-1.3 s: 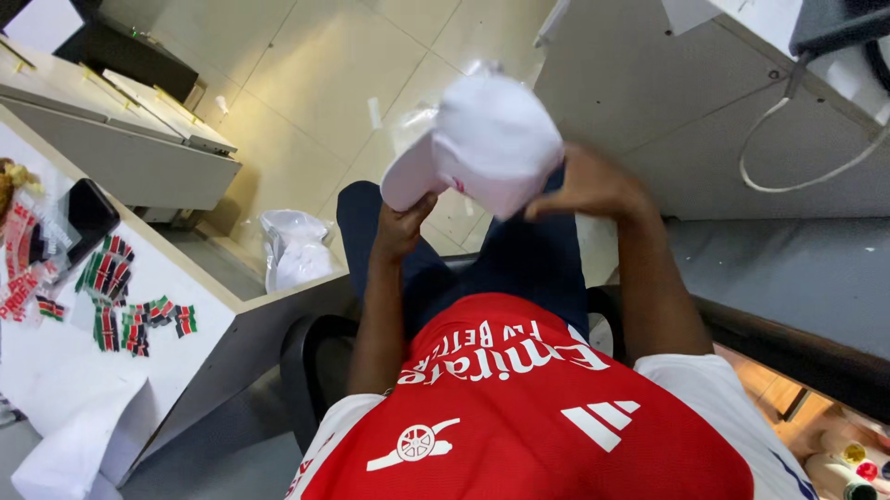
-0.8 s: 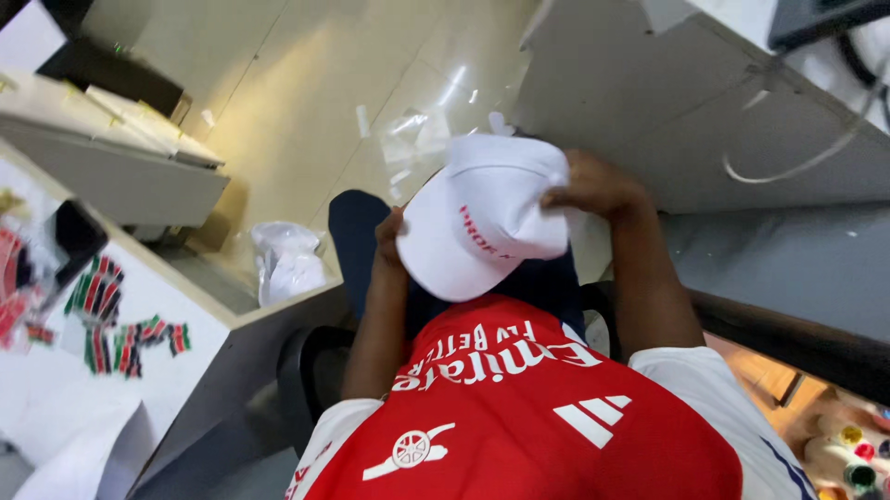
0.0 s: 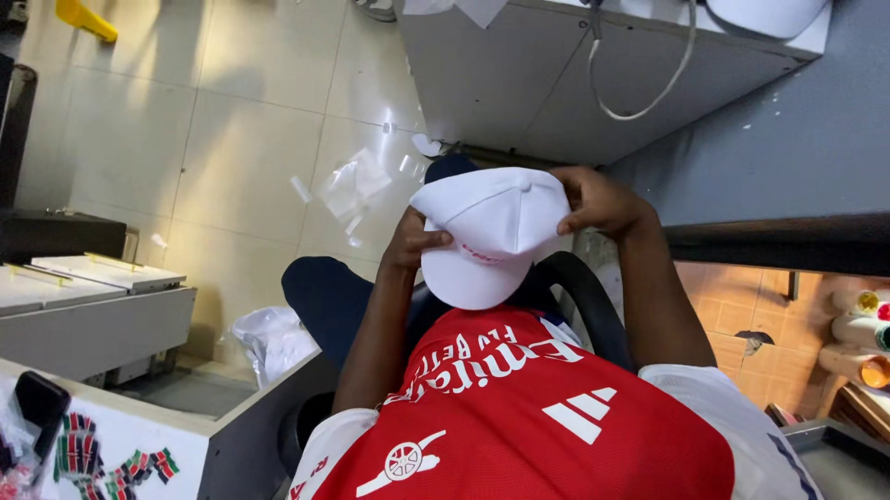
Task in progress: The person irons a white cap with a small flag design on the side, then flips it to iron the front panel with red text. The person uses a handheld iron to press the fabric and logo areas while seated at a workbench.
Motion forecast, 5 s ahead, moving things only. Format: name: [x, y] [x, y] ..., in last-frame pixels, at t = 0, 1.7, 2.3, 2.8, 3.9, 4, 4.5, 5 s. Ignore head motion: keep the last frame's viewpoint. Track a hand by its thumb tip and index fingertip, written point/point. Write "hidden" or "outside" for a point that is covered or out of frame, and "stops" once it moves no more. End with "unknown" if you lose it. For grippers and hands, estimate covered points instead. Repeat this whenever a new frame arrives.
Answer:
white cap with red lettering: [487, 232] [780, 55] outside hidden hidden hidden hidden hidden
white baseball cap: outside outside outside outside outside outside [178, 282] [210, 234]
left hand: [457, 238]/[460, 199] [591, 104]/[574, 34] [444, 172]/[447, 151] [290, 243]/[259, 221] outside outside [210, 326]/[209, 324] [201, 298]/[210, 296]
right hand: [551, 235]/[524, 200] [760, 116]/[780, 93] [749, 58]/outside [468, 119]/[474, 77] outside [23, 491]/outside [201, 327]/[204, 288] [268, 178]/[285, 141]

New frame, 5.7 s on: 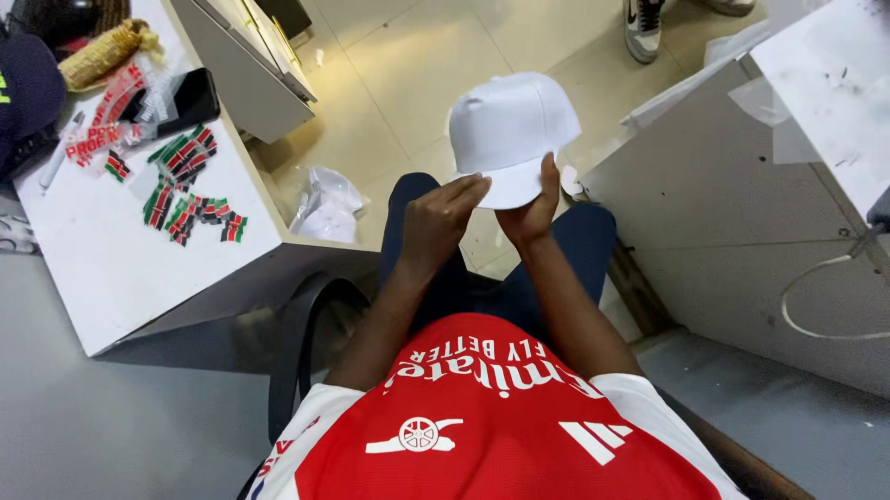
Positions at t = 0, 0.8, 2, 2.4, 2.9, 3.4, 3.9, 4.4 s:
white baseball cap: [512, 136] [411, 138] [365, 234] [344, 233] [312, 153] [327, 126] [493, 134] [519, 134]
red PROF. K lettering transfer: hidden hidden [94, 141] [92, 145] [161, 70] [416, 102] [505, 147] [525, 137]
left hand: [477, 194]/[490, 183] [410, 193]/[436, 159] [386, 194]/[396, 186] [371, 194]/[383, 189] [314, 152]/[343, 136] [323, 104]/[385, 77] [436, 114]/[506, 96] [456, 108]/[527, 96]
right hand: [552, 158]/[524, 128] [479, 171]/[458, 155] [113, 130]/[87, 125] [105, 140]/[103, 135] [204, 84]/[154, 58] [431, 124]/[418, 111] [510, 162]/[511, 106] [524, 164]/[525, 126]

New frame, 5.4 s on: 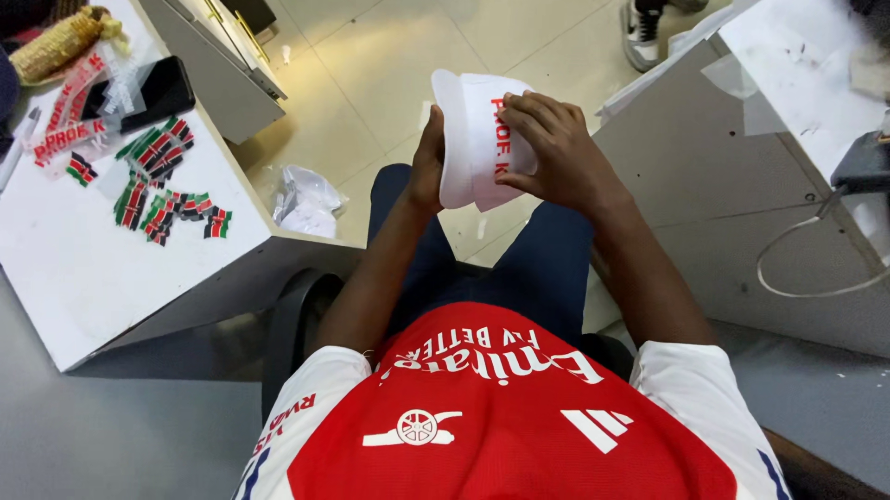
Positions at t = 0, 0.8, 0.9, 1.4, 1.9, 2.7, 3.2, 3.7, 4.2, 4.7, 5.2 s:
white baseball cap: [481, 139] [470, 148] [469, 149] [467, 155] [469, 158] [481, 173] [495, 159] [499, 158] [515, 149] [519, 149] [539, 158]
red PROF. K lettering transfer: [502, 139] [490, 147] [489, 147] [487, 155] [489, 157] [490, 161] [505, 147] [509, 146] [524, 140] [528, 140] [548, 146]
red and grey clothes iron: [865, 164] [865, 164] [865, 164] [865, 164] [865, 164] hidden hidden [789, 193] [574, 213] stops
left hand: [436, 106]/[496, 96] [424, 119]/[484, 109] [425, 122]/[483, 112] [423, 128]/[480, 118] [426, 128]/[485, 121] [426, 129]/[487, 129] [438, 115]/[498, 115] [444, 120]/[501, 114] [464, 121]/[520, 111] [472, 128]/[525, 113] [495, 139]/[541, 125]
right hand: [493, 184]/[497, 116] [484, 199]/[487, 127] [484, 201]/[486, 127] [484, 206]/[483, 132] [489, 214]/[487, 135] [767, 150]/[797, 144] unknown

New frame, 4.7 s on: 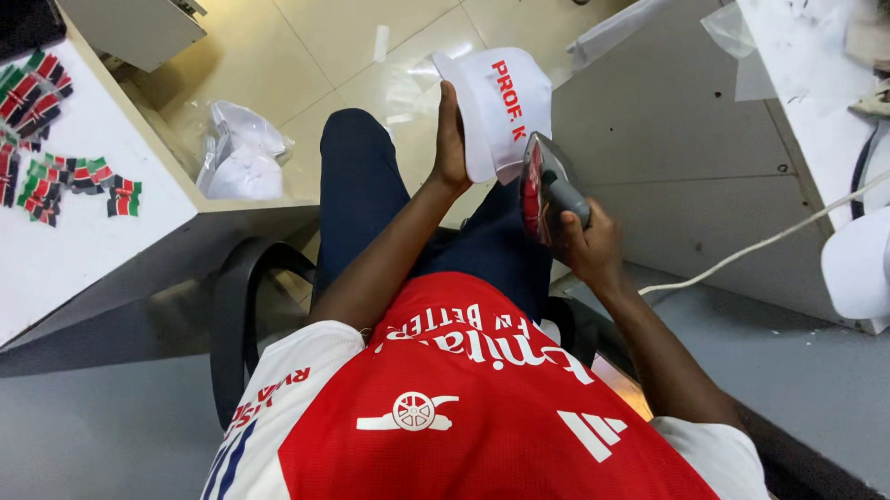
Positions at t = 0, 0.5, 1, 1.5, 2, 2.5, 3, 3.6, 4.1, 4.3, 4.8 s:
white baseball cap: [498, 111] [519, 123] [526, 119] [528, 114] [523, 109] [524, 101] [520, 101] [523, 105] [521, 100] [521, 103] [514, 96]
red PROF. K lettering transfer: [509, 101] [530, 109] [540, 105] [542, 100] [541, 98] [538, 96] [538, 100] [538, 106] hidden hidden hidden
red and grey clothes iron: [549, 192] [549, 184] [556, 187] [557, 178] [554, 177] stops
left hand: [444, 84]/[505, 66] [470, 97]/[523, 81] [487, 109]/[526, 85] [502, 135]/[525, 105] [503, 142]/[520, 101] [507, 149]/[525, 101] [522, 172]/[533, 102] [511, 172]/[527, 112] [513, 182]/[526, 115] [512, 183]/[527, 114] [512, 188]/[521, 106]
right hand: [565, 218]/[568, 224] [558, 208]/[566, 216] [563, 195]/[576, 212] [569, 187]/[578, 205] [567, 181]/[577, 204] [570, 174]/[581, 202] [572, 166]/[580, 197] [562, 169]/[568, 195] [574, 165]/[574, 195] [570, 165]/[573, 192] [570, 171]/[572, 195]

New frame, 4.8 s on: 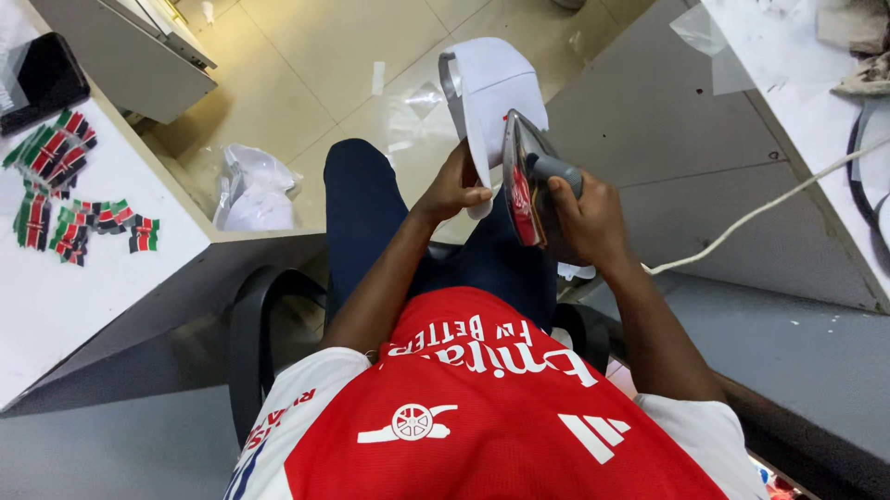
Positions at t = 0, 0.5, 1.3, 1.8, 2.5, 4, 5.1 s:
left hand: [500, 194]/[502, 117] [495, 188]/[497, 116] [481, 161]/[497, 107] [483, 163]/[496, 108] [489, 182]/[495, 121] [494, 194]/[497, 128] [475, 164]/[484, 108]
right hand: [554, 174]/[560, 197] [544, 169]/[553, 197] [559, 168]/[562, 192] [531, 182]/[550, 201] [537, 167]/[550, 193] [531, 172]/[545, 199] [539, 176]/[553, 196]

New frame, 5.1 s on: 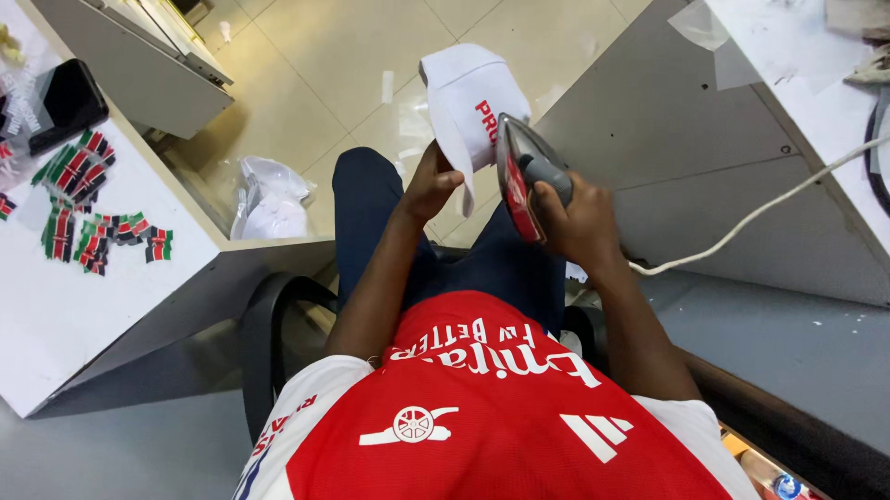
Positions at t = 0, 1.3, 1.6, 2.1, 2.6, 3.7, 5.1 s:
white baseball cap: [474, 110] [469, 111] [467, 102] [466, 97] [456, 103] [443, 107] [443, 111]
red PROF. K lettering transfer: [487, 119] [477, 107] [476, 102] [478, 103] [470, 112] [460, 103] [457, 105]
red and grey clothes iron: [528, 178] [513, 173] [507, 170] [504, 168] [503, 168] [514, 168] [515, 164]
left hand: [470, 168]/[480, 112] [471, 172]/[465, 121] [477, 177]/[462, 123] [481, 187]/[473, 137] [476, 187]/[470, 141] [440, 145]/[446, 108] [412, 139]/[438, 108]
right hand: [536, 178]/[553, 197] [514, 182]/[535, 202] [507, 179]/[529, 198] [504, 172]/[526, 198] [508, 170]/[524, 194] [517, 178]/[537, 194] [522, 169]/[537, 188]

